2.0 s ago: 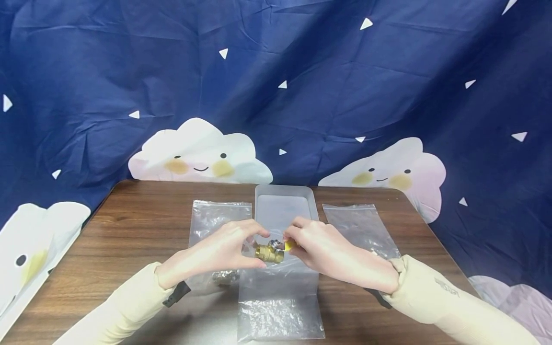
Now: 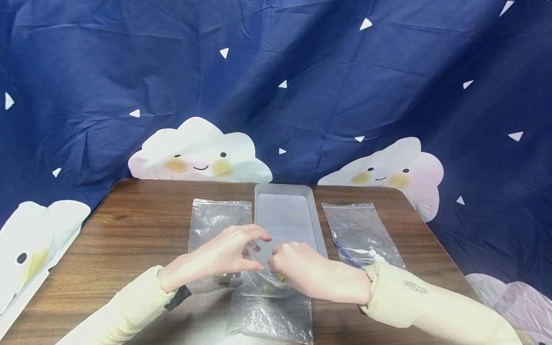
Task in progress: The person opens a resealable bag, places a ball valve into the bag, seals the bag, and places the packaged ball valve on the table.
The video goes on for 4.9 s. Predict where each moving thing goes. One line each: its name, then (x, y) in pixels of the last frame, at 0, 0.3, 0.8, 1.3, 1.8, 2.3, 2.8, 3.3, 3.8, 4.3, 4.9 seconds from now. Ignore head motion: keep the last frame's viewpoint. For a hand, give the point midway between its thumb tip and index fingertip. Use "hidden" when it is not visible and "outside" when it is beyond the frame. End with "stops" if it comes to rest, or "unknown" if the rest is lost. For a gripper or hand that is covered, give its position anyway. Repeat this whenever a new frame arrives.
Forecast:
brass ball valve with yellow handle: (274, 282) (277, 283) (277, 283) (277, 283) (281, 288) (283, 291) (283, 292) (282, 294) (279, 289) (279, 291) (280, 294)
clear resealable plastic bag: (273, 297) (271, 295) (271, 293) (272, 291) (277, 284) (278, 273) stops
left hand: (272, 252) (273, 253) (275, 252) (265, 244) (256, 234) (251, 226) (249, 225) (256, 224) (260, 227) (263, 228) (269, 231)
right hand: (288, 270) (297, 257) (323, 266) (326, 251) (331, 245) (334, 237) (336, 234) (335, 232) (323, 238) (322, 240) (317, 237)

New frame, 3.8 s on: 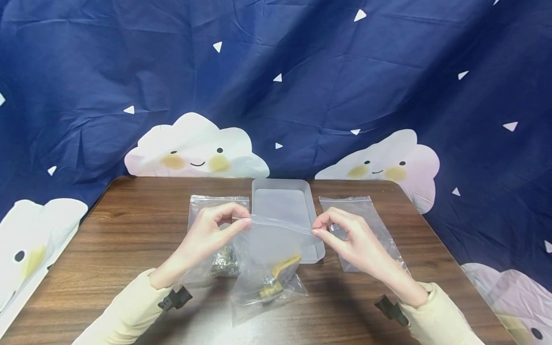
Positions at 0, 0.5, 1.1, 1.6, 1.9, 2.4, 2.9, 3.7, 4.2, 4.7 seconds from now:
left hand: (256, 222) (259, 222) (265, 225) (274, 229) (276, 231) (283, 232) (287, 233) (273, 240) (267, 234) (268, 230)
right hand: (319, 231) (318, 233) (313, 230) (311, 232) (307, 234) (301, 234) (297, 235) (298, 239) (318, 241) (332, 238)

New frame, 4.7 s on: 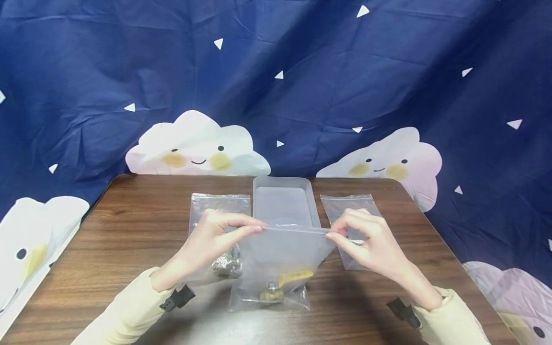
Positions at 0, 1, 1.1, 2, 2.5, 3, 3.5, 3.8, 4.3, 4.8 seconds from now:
brass ball valve with yellow handle: (279, 288) (278, 290) (278, 290) (270, 296) (249, 301) (233, 302) (210, 305) (190, 308) (175, 298) (160, 300)
clear resealable plastic bag: (278, 266) (277, 270) (277, 270) (270, 266) (242, 263) (223, 262) (202, 265) (183, 266) (170, 262) (156, 261)
left hand: (270, 229) (275, 233) (276, 233) (256, 219) (224, 210) (200, 207) (176, 207) (163, 207) (151, 205) (139, 205)
right hand: (334, 237) (322, 252) (315, 262) (300, 280) (281, 283) (260, 290) (246, 309) (230, 320) (216, 308) (196, 311)

